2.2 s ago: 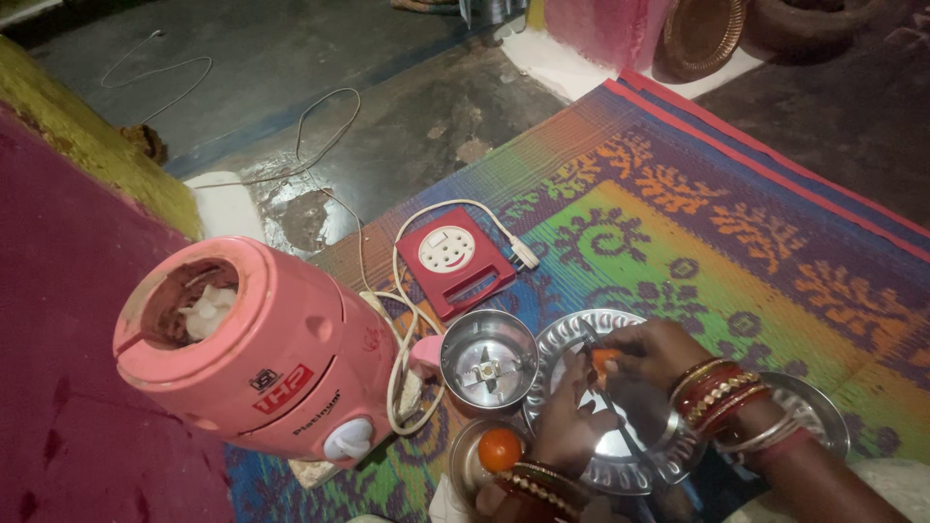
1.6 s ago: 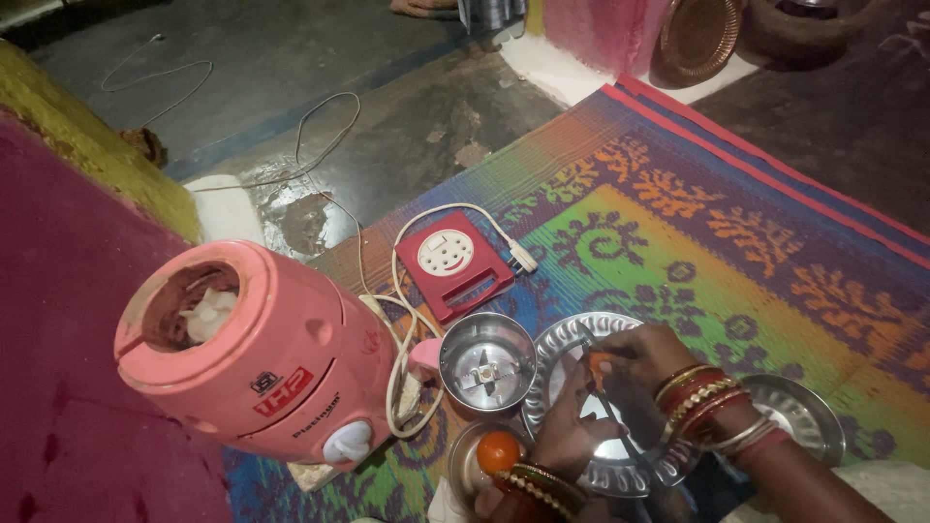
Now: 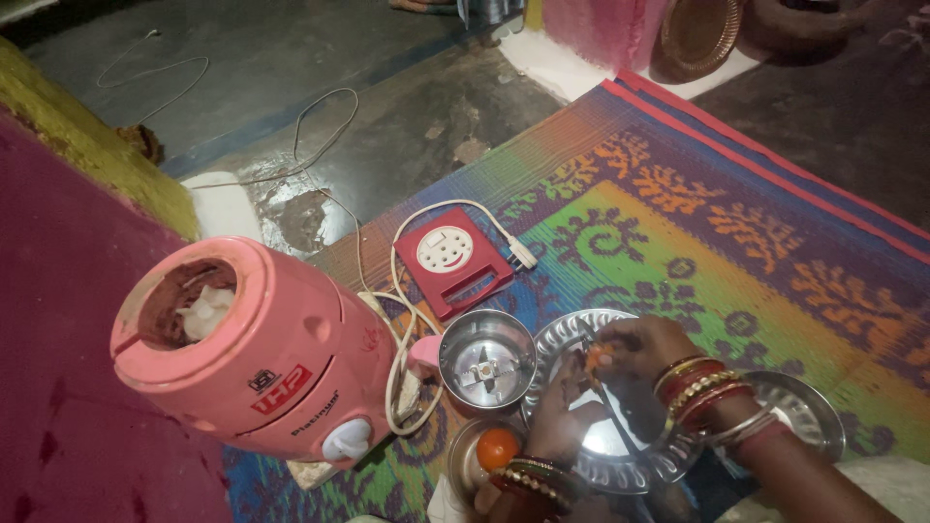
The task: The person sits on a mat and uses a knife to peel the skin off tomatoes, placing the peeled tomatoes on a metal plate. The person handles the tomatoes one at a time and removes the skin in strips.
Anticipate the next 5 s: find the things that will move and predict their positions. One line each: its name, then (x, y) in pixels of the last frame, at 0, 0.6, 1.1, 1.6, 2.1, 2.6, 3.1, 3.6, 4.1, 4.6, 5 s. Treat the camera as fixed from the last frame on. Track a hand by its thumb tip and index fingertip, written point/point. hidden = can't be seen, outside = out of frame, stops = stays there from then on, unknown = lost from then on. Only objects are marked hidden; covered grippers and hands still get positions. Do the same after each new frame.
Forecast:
left hand: (607, 411)/(584, 354) (612, 421)/(592, 360) (611, 418)/(593, 355) (607, 410)/(586, 364) (618, 420)/(588, 363) (608, 420)/(585, 366) (604, 420)/(583, 371) (603, 407)/(585, 355) (615, 425)/(589, 360) (620, 427)/(587, 361) (613, 419)/(592, 358)

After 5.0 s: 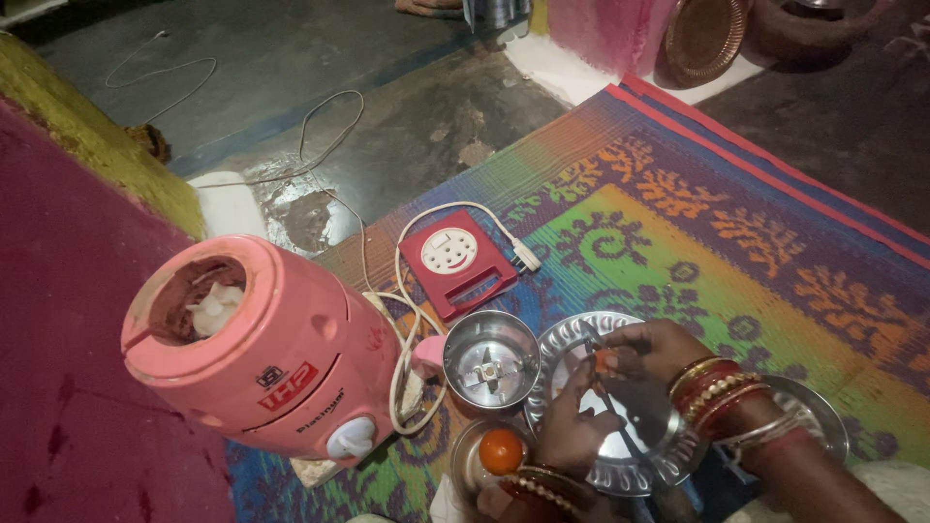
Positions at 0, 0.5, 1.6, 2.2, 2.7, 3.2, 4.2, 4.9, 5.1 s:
left hand: (614, 422)/(594, 362) (626, 434)/(596, 361) (624, 437)/(591, 366) (601, 400)/(592, 359) (605, 409)/(595, 353) (616, 433)/(597, 379) (605, 411)/(587, 371) (609, 399)/(599, 363) (608, 394)/(586, 352)

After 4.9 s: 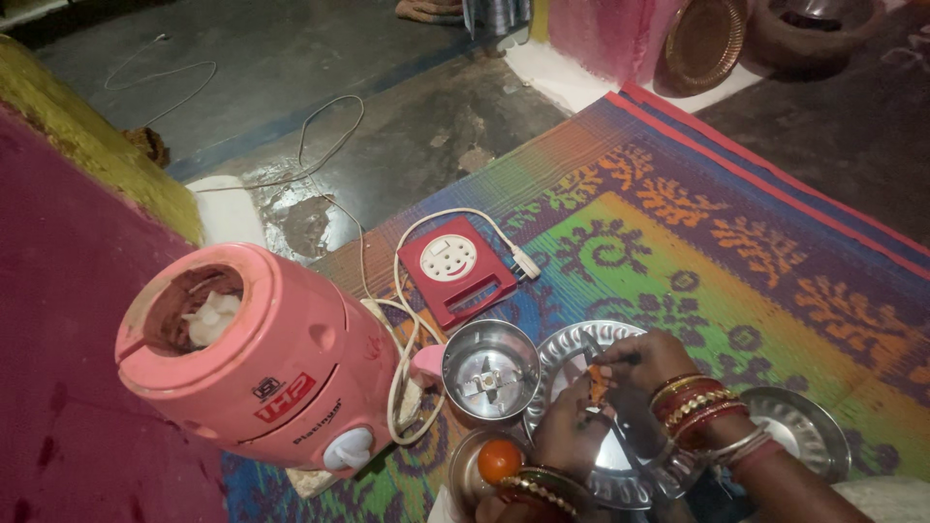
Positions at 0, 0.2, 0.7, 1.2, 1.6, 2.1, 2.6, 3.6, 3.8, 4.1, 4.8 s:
large cut tomato piece: hidden hidden hidden hidden hidden (604, 374) (608, 368) (604, 359) (604, 353) (601, 360) (610, 365)
left hand: (611, 408)/(600, 371) (610, 403)/(588, 361) (606, 405)/(587, 360) (592, 421)/(577, 387) (588, 419)/(570, 385) (608, 399)/(580, 357) (610, 396)/(596, 364) (620, 429)/(572, 359) (620, 421)/(571, 357) (624, 438)/(579, 373) (630, 431)/(573, 366)
right hand: (605, 372)/(600, 362) (605, 361)/(599, 351) (599, 363)/(592, 350) (629, 344)/(611, 340) (618, 383)/(618, 377) (611, 382)/(602, 347) (609, 384)/(593, 339) (606, 372)/(590, 336) (605, 365)/(592, 335) (595, 362)/(590, 343) (602, 377)/(603, 347)

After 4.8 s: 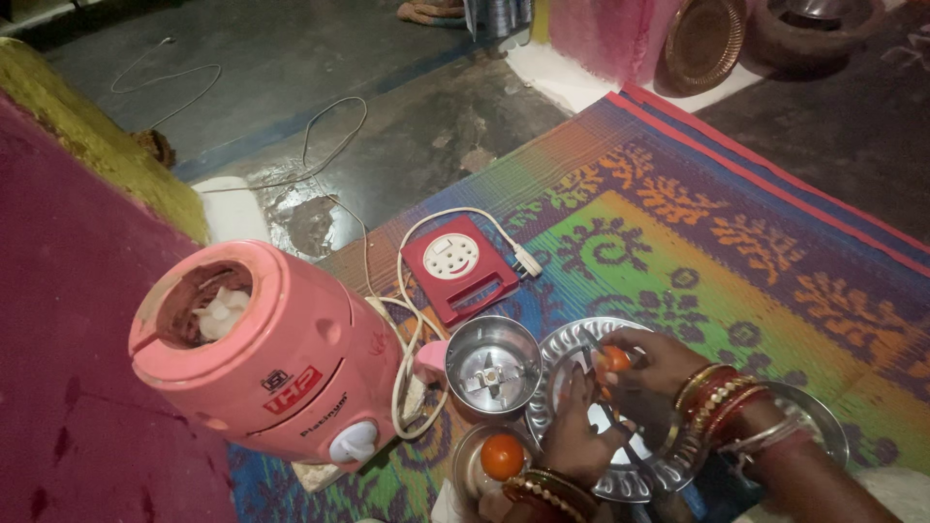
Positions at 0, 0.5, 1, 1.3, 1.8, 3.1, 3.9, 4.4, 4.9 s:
right hand: (603, 373)/(604, 344) (601, 376)/(588, 334) (600, 367)/(588, 325) (604, 374)/(603, 351) (611, 372)/(590, 333) (607, 373)/(594, 339) (594, 365)/(587, 333) (596, 365)/(587, 332) (602, 370)/(593, 341)

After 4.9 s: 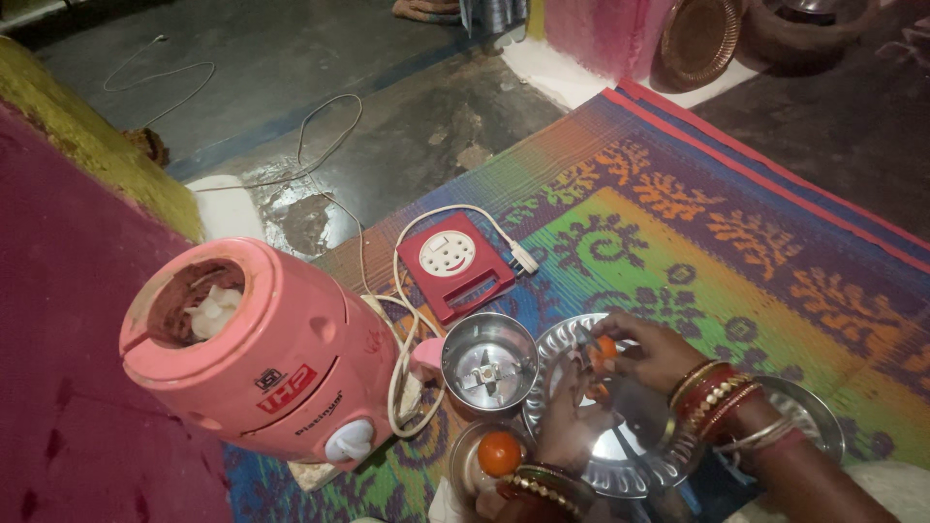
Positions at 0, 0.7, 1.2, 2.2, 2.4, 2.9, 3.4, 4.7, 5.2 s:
left hand: (616, 415)/(574, 349) (617, 418)/(580, 346) (619, 426)/(596, 356) (614, 415)/(576, 350) (613, 417)/(586, 353) (613, 415)/(575, 349) (611, 408)/(588, 353) (614, 441)/(576, 358) (618, 428)/(572, 347)

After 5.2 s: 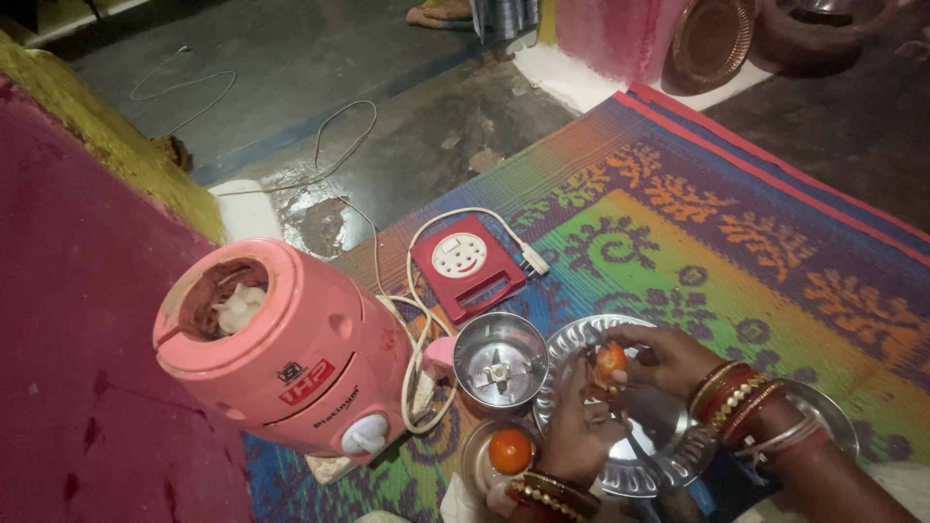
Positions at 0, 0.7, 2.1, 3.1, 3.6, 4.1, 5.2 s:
large cut tomato piece: (610, 362) (610, 348) (611, 352) (607, 334) (610, 353) stops
left hand: (628, 426)/(582, 347) (612, 449)/(577, 363) (622, 419)/(580, 348) (630, 426)/(589, 349) (625, 431)/(595, 362) (628, 427)/(589, 358) (626, 429)/(588, 357)
right hand: (614, 374)/(598, 341) (608, 364)/(593, 330) (606, 361)/(599, 340) (609, 352)/(596, 314) (607, 364)/(605, 338) (611, 369)/(597, 336) (615, 372)/(603, 338)

